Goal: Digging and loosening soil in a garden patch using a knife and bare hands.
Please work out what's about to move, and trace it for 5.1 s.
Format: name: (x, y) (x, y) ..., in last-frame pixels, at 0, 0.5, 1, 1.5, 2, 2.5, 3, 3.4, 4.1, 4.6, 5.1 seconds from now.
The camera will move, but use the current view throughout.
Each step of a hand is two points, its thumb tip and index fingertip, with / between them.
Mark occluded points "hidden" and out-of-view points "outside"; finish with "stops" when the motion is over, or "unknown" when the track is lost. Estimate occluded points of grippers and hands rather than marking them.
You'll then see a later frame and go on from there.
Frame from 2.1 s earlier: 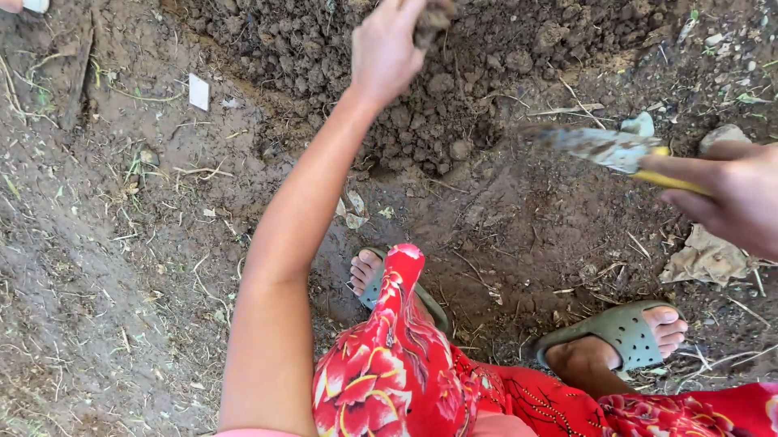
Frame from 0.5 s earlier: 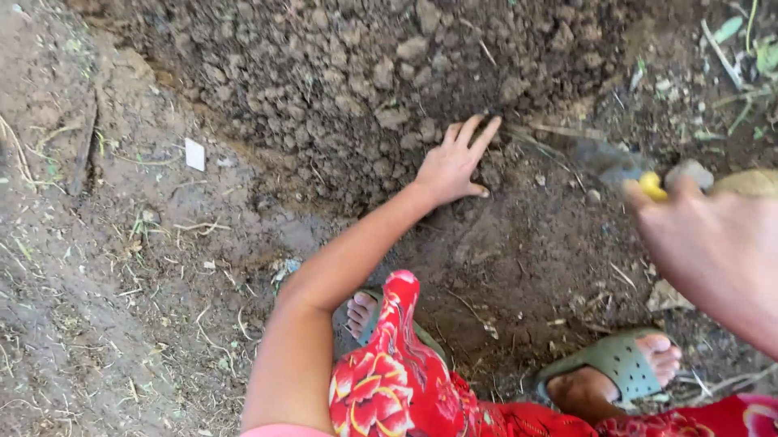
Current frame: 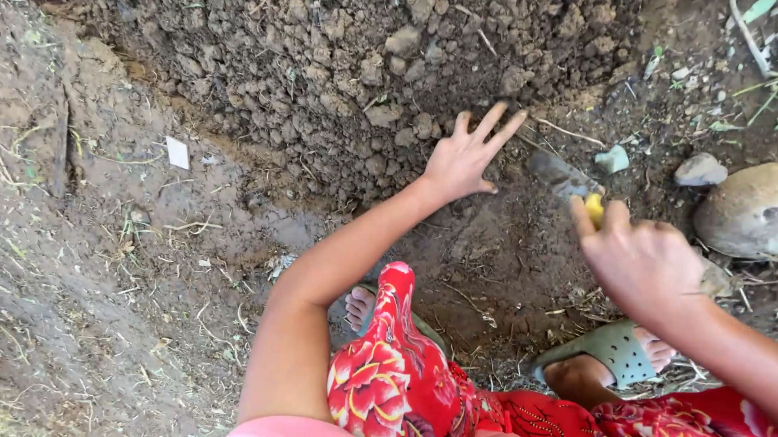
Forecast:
yellow-handled knife: (581, 194) (594, 185) (565, 155) (580, 151) (602, 157) (606, 169) (599, 171) (583, 168) (600, 179) (592, 131) (471, 140)
brown forked root: hidden hidden hidden hidden hidden (451, 124) (257, 218) (177, 257) stops
left hand: (496, 195)/(522, 115) (496, 183)/(532, 115) (450, 130)/(474, 70) (414, 45)/(399, 23) (442, 185)/(467, 172) (464, 124)/(451, 112) unknown
right hand: (587, 224)/(582, 192) (604, 234)/(588, 198) (583, 196)/(573, 156) (614, 194)/(598, 155) (631, 196)/(616, 160) (634, 211)/(621, 173) (641, 224)/(625, 181) (615, 204)/(599, 187) (635, 210)/(626, 198) (622, 171)/(606, 146) (489, 174)/(478, 159)

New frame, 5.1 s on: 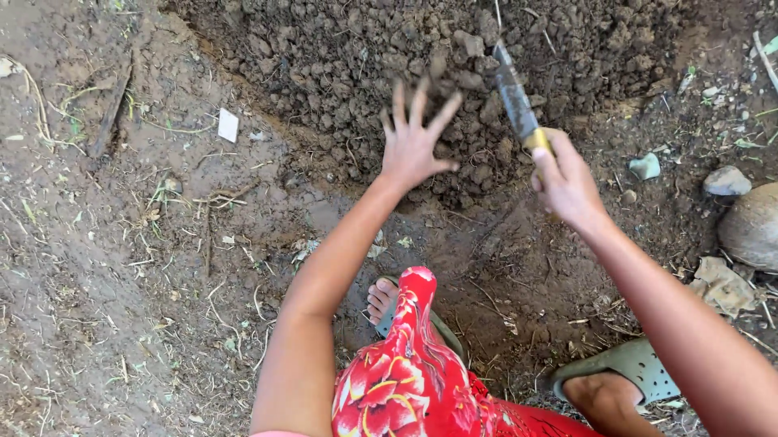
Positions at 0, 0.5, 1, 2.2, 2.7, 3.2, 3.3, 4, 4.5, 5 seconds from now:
yellow-handled knife: (523, 119) (539, 115) (591, 126) (513, 135) (529, 124) (502, 127) (513, 118) (513, 114) (509, 113) (466, 111)
left hand: (464, 164)/(457, 91) (476, 105)/(468, 97) (492, 138)/(523, 103) (461, 79)/(486, 64) (489, 14)/(481, 16) (472, 30)/(483, 2) (476, 20)/(475, 5) (444, 107)/(471, 89) (440, 2)/(431, 46) (439, 102)/(379, 64)
right hand: (538, 150)/(526, 140) (530, 162)/(523, 145) (576, 157)/(564, 145) (509, 170)/(503, 159) (514, 168)/(512, 151) (501, 163)/(498, 148) (507, 162)/(505, 146) (509, 152)/(504, 139) (497, 155)/(497, 133) (476, 146)/(474, 134)

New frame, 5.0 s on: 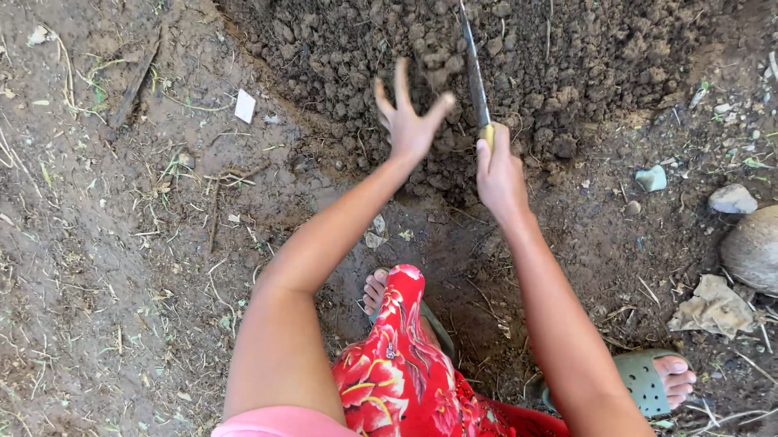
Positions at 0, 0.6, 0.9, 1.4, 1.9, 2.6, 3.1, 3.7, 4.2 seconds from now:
yellow-handled knife: (481, 107) (485, 120) (525, 113) (529, 111) (504, 115) (511, 111) (524, 108) (499, 83) (497, 82)
left hand: (455, 96)/(400, 55) (435, 27)/(412, 17) (474, 131)/(477, 79) (461, 110)/(481, 101) (472, 18)/(469, 1) (469, 24)/(465, 2) unknown
right hand: (489, 142)/(487, 130) (487, 154)/(485, 145) (514, 153)/(519, 132) (518, 151)/(520, 132) (499, 155)/(498, 138) (503, 150)/(504, 133) (508, 149)/(510, 131) (498, 121)/(500, 103) (498, 114)/(494, 103)

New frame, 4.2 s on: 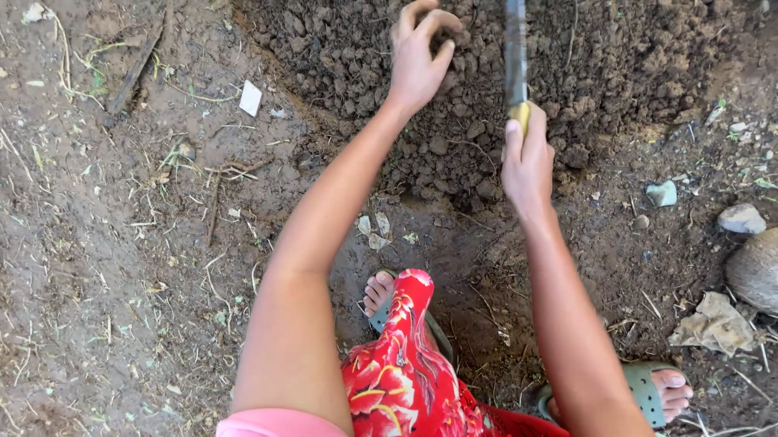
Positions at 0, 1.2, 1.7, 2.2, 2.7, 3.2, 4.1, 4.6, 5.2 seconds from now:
yellow-handled knife: (518, 85) (487, 116) (499, 125) (481, 126) (461, 126) (548, 152) (526, 143) (468, 176) (494, 152)
left hand: (449, 40)/(457, 22) (400, 96)/(364, 84) (429, 120)/(399, 90) (354, 40)/(324, 40) (383, 55)/(379, 48) (408, 100)/(369, 100) (471, 93)/(459, 45) (412, 178)/(379, 138) (429, 160)/(415, 151)
right hand: (516, 119)/(512, 106) (485, 161)/(490, 141) (487, 164)/(490, 142) (476, 171)/(482, 143) (457, 170)/(460, 149) (523, 193)/(531, 174) (520, 182)/(515, 168) (489, 209)/(487, 186) (508, 188)/(501, 168)

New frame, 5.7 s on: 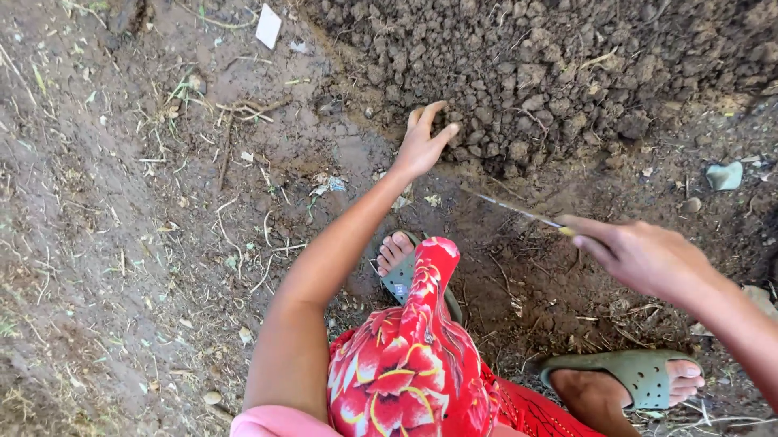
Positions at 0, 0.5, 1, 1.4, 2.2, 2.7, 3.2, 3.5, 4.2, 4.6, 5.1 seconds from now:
yellow-handled knife: (545, 220) (515, 212) (531, 189) (541, 148) (570, 101) (546, 116) (566, 101) (557, 103) (488, 125) (497, 111) (516, 114)
left hand: (456, 126)/(445, 107) (476, 142)/(452, 112) (477, 184)/(480, 122) (458, 51)/(450, 41) (467, 72)/(473, 52) (463, 89)/(473, 26) (469, 48)/(462, 44) outside/(442, 8) (428, 47)/(412, 13) (411, 57)/(411, 52) (450, 73)/(441, 27)
right hand: (576, 240)/(560, 219) (525, 234)/(512, 212) (542, 206)/(533, 187) (564, 170)/(562, 140) (577, 134)/(567, 115) (555, 147)/(547, 134) (572, 132)/(564, 118) (564, 136)/(557, 118) (500, 156)/(498, 138) (509, 147)/(506, 131) (528, 148)/(525, 130)

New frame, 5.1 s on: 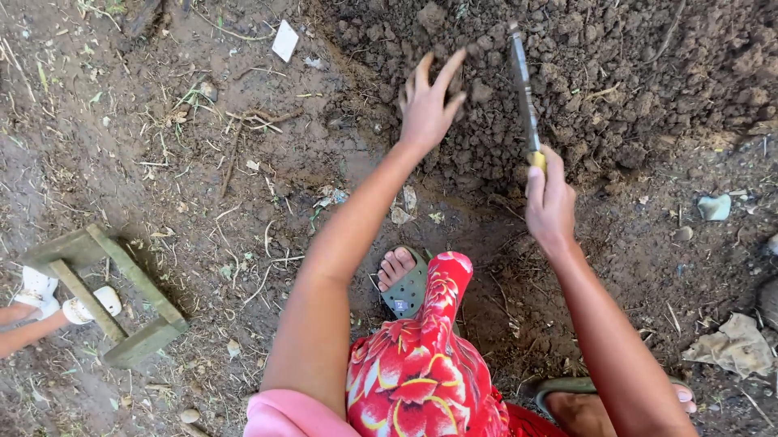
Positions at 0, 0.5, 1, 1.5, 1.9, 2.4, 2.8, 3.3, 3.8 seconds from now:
yellow-handled knife: (531, 131) (555, 123) (545, 119) (530, 130) (545, 118) (541, 119) (577, 117) (565, 122) (555, 132)
left hand: (463, 90)/(458, 47) (442, 33)/(435, 40) (440, 60)/(439, 47) (437, 159)/(461, 116) (434, 33)/(430, 51) (423, 59)/(423, 52) (469, 81)/(470, 76) (481, 110)/(483, 105) (460, 142)/(455, 141)
right hand: (539, 165)/(536, 148) (555, 159)/(548, 143) (546, 153)/(542, 136) (533, 165)/(530, 141) (549, 151)/(546, 131) (555, 151)/(557, 125) (593, 157)/(615, 124) (623, 185)/(621, 199) (433, 167)/(437, 166)

